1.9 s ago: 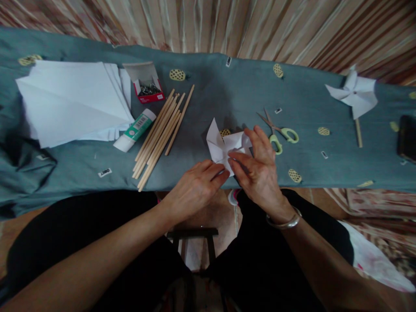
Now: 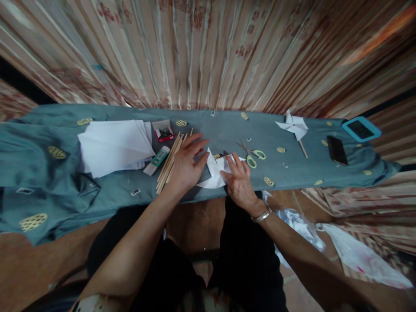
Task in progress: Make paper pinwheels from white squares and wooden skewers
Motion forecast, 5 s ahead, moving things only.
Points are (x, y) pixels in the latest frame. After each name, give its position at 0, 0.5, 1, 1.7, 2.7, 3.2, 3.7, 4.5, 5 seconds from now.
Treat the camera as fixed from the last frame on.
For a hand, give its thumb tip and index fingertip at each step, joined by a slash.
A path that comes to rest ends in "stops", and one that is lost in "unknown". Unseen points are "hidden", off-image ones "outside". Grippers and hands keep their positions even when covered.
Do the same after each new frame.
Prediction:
white paper pinwheel without a stick: (219, 173) (219, 173) (217, 174) (218, 173) (219, 170) (217, 170) (218, 169) (223, 168) (217, 160)
left hand: (207, 153)/(209, 144) (208, 156)/(211, 148) (204, 161)/(208, 152) (196, 170)/(199, 163) (210, 163)/(216, 156) (204, 160)/(208, 153) (206, 155)/(211, 150) (203, 167)/(201, 154) (201, 159)/(186, 143)
right hand: (227, 179)/(219, 176) (228, 178)/(219, 176) (228, 179)/(219, 176) (227, 179)/(220, 175) (228, 178)/(219, 173) (227, 177)/(219, 173) (231, 173)/(222, 169) (233, 174)/(240, 160) (230, 161)/(233, 152)

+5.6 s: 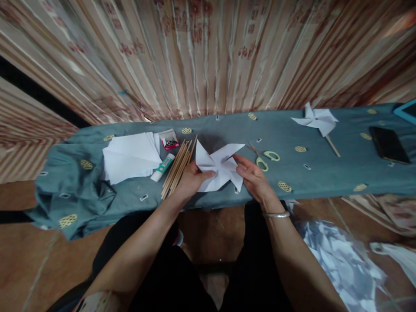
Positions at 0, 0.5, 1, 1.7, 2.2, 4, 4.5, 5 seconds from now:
left hand: (218, 173)/(214, 161) (228, 176)/(226, 165) (225, 170)/(221, 151) (224, 168)/(195, 135) (224, 168)/(196, 136) (216, 175)/(192, 138) unknown
right hand: (236, 168)/(231, 157) (230, 171)/(230, 161) (230, 170)/(233, 159) (225, 172)/(229, 158) (224, 172)/(229, 161) (218, 181)/(216, 171) (214, 181)/(214, 170) (217, 179)/(218, 170)

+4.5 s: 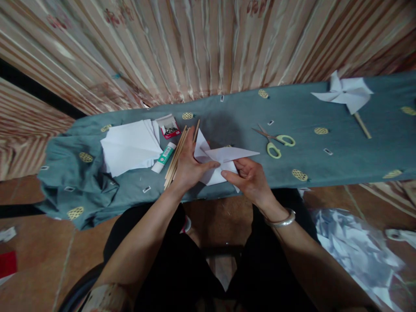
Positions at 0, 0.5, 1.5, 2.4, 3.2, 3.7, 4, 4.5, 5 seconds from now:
white paper pinwheel without a stick: (220, 164) (222, 163) (225, 157) (204, 161) (85, 131) (85, 130) (89, 130) (140, 125) (185, 126)
small metal pin: hidden hidden hidden hidden hidden hidden (186, 126) (218, 142) (234, 153)
right hand: (218, 172)/(218, 159) (221, 169)/(222, 159) (231, 159)/(231, 150) (239, 151)/(230, 148) (186, 120)/(182, 120) (189, 131)/(186, 131) (189, 124)/(188, 125) (216, 141)/(221, 142) (239, 155)/(232, 152)

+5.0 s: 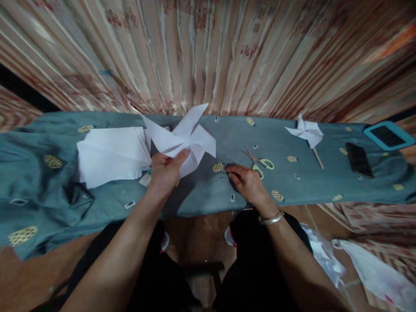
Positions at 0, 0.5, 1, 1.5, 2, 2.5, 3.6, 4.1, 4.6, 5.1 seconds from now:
white paper pinwheel without a stick: (187, 143) (196, 145) stops
left hand: (193, 150)/(190, 150) (201, 151)/(198, 151) (203, 152)/(199, 150) (201, 152)/(198, 152) (205, 153)/(200, 152) (203, 153)/(200, 153) (204, 155)/(200, 155) (199, 154)/(198, 153) stops

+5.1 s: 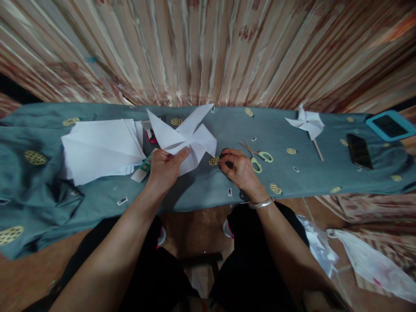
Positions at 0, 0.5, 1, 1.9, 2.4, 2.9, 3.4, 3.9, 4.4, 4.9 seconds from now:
white paper pinwheel without a stick: (188, 141) (189, 141) (190, 142) (193, 145) (216, 160) (210, 155) (210, 151) (201, 151) (218, 161) (220, 164)
small metal pin: (220, 162) (221, 161) (221, 163) (228, 165) (233, 165) (224, 173) (192, 180) (202, 174) (227, 165) (224, 166)
right hand: (222, 163)/(218, 165) (222, 164)/(218, 166) (224, 164)/(220, 163) (231, 166)/(226, 166) (236, 169)/(232, 170) (228, 175)/(225, 175) (196, 182)/(191, 181) (205, 175)/(204, 174) (230, 167)/(228, 167) (229, 169)/(226, 168)

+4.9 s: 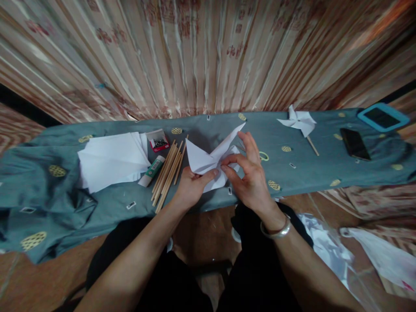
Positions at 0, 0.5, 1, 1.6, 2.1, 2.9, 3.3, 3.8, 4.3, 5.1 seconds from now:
left hand: (221, 171)/(217, 164) (221, 171)/(217, 165) (221, 171)/(217, 165) (216, 172)/(214, 168) (213, 170)/(210, 167) (214, 171)/(210, 169) (214, 171)/(211, 170) (214, 170)/(211, 167) (211, 171)/(210, 170) (208, 169)/(208, 165)
right hand: (224, 167)/(222, 166) (223, 167)/(221, 166) (224, 167)/(222, 166) (223, 168)/(221, 168) (220, 167)/(225, 153) (217, 170)/(230, 141) (217, 170)/(229, 143) (215, 170)/(226, 144) (215, 171)/(225, 145) (213, 168)/(221, 147)

